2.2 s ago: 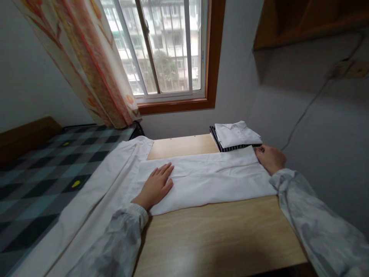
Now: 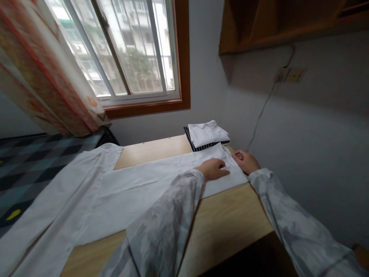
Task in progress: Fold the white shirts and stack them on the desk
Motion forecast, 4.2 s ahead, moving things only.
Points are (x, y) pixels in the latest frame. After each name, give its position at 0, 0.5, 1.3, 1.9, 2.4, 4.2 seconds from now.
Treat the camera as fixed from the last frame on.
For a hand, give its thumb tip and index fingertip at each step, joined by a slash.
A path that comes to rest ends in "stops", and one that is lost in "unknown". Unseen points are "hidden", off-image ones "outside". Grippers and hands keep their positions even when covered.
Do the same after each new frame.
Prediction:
white shirt with sides folded in: (161, 183) (160, 187) (163, 178) (182, 182) (175, 185) (201, 171)
left hand: (231, 174)/(223, 173) (224, 163)/(219, 165) (220, 183)/(220, 166) (162, 186)/(165, 172) (135, 187)/(133, 180) (171, 161)/(168, 162)
right hand: (232, 156)/(234, 157) (232, 156)/(234, 157) (230, 159)/(235, 159) (201, 169)/(199, 157) (184, 181)/(179, 170) (168, 175)/(165, 170)

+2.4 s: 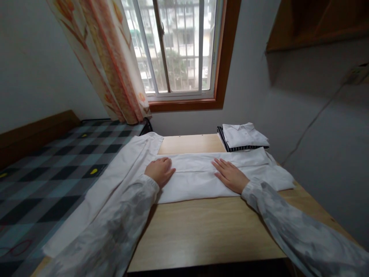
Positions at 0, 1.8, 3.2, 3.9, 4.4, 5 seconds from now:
white shirt with sides folded in: (208, 175) (236, 168) (225, 169) (230, 165) stops
left hand: (174, 169)/(172, 162) (210, 152)/(205, 153) unknown
right hand: (216, 174)/(211, 163) (205, 165)/(199, 160) (218, 156)/(216, 153) (210, 172)/(211, 177) (209, 167)/(205, 170) (209, 166)/(203, 167)

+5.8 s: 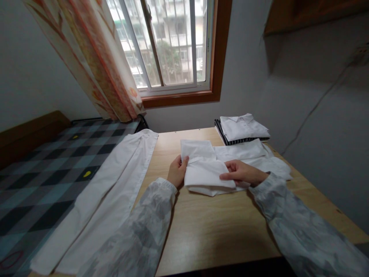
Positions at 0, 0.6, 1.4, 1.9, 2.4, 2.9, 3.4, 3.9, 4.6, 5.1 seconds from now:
white shirt with sides folded in: (225, 162) (220, 161) (211, 165) (198, 164) (192, 157) (195, 159) (193, 160) (194, 163) stops
left hand: (189, 157)/(190, 161) (193, 167)/(188, 159) unknown
right hand: (221, 178)/(221, 179) (218, 170)/(221, 171) (238, 165)/(240, 152) (224, 168)/(225, 156) (234, 160)/(225, 153) (234, 147)/(227, 143) (232, 159)/(226, 152) (236, 155)/(224, 150) (234, 158)/(222, 152) (229, 165)/(220, 156)

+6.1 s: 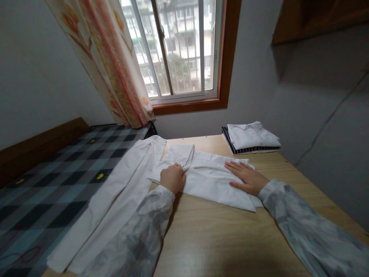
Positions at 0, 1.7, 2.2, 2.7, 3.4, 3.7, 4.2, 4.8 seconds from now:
left hand: (183, 172)/(180, 172) (162, 178)/(164, 169) (163, 179)/(162, 173) (158, 177)/(156, 177) (163, 179)/(163, 175) (155, 180)/(159, 173) (156, 178)/(153, 177) (158, 177)/(159, 175)

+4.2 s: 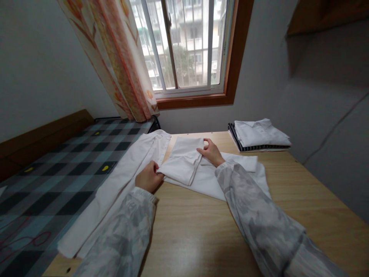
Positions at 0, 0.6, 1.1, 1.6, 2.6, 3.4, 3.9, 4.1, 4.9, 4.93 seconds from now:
left hand: (161, 172)/(158, 171) (162, 172)/(163, 170) (170, 182)/(174, 180) (184, 187)/(181, 186) (181, 185)/(185, 170) (182, 159)/(183, 153) (199, 180)/(199, 162) (191, 164)/(191, 159) (168, 162)/(160, 164) (168, 163)/(160, 165)
right hand: (198, 149)/(202, 141) (195, 153)/(199, 146) (197, 150)/(203, 148) (199, 148)/(201, 141) (211, 175)/(209, 159) (238, 178)/(230, 162) (236, 176)/(229, 161) (235, 175)/(228, 161) (228, 171)/(223, 157) (227, 170)/(222, 157)

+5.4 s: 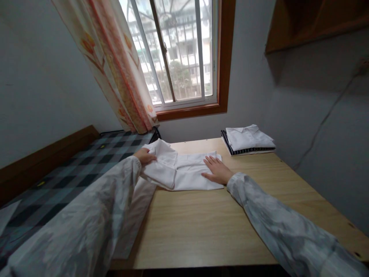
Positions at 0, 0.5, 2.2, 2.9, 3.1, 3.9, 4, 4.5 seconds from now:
white shirt with sides folded in: (184, 170) (201, 170) (182, 171) (188, 170) (189, 170) (184, 173) (184, 173) (189, 172)
left hand: (158, 159)/(153, 158) (204, 152)/(199, 150) (147, 180)/(133, 174) (149, 185)/(154, 171) (156, 184)/(158, 169) (159, 185)/(165, 171) (159, 186)/(166, 171) (167, 188)/(168, 172)
right hand: (201, 175)/(202, 160) (214, 154)/(206, 155) (209, 172)/(207, 162) (213, 170)/(210, 160) (214, 170)/(210, 161) (167, 154)/(173, 155) (169, 154)/(174, 155) (181, 153)/(183, 151)

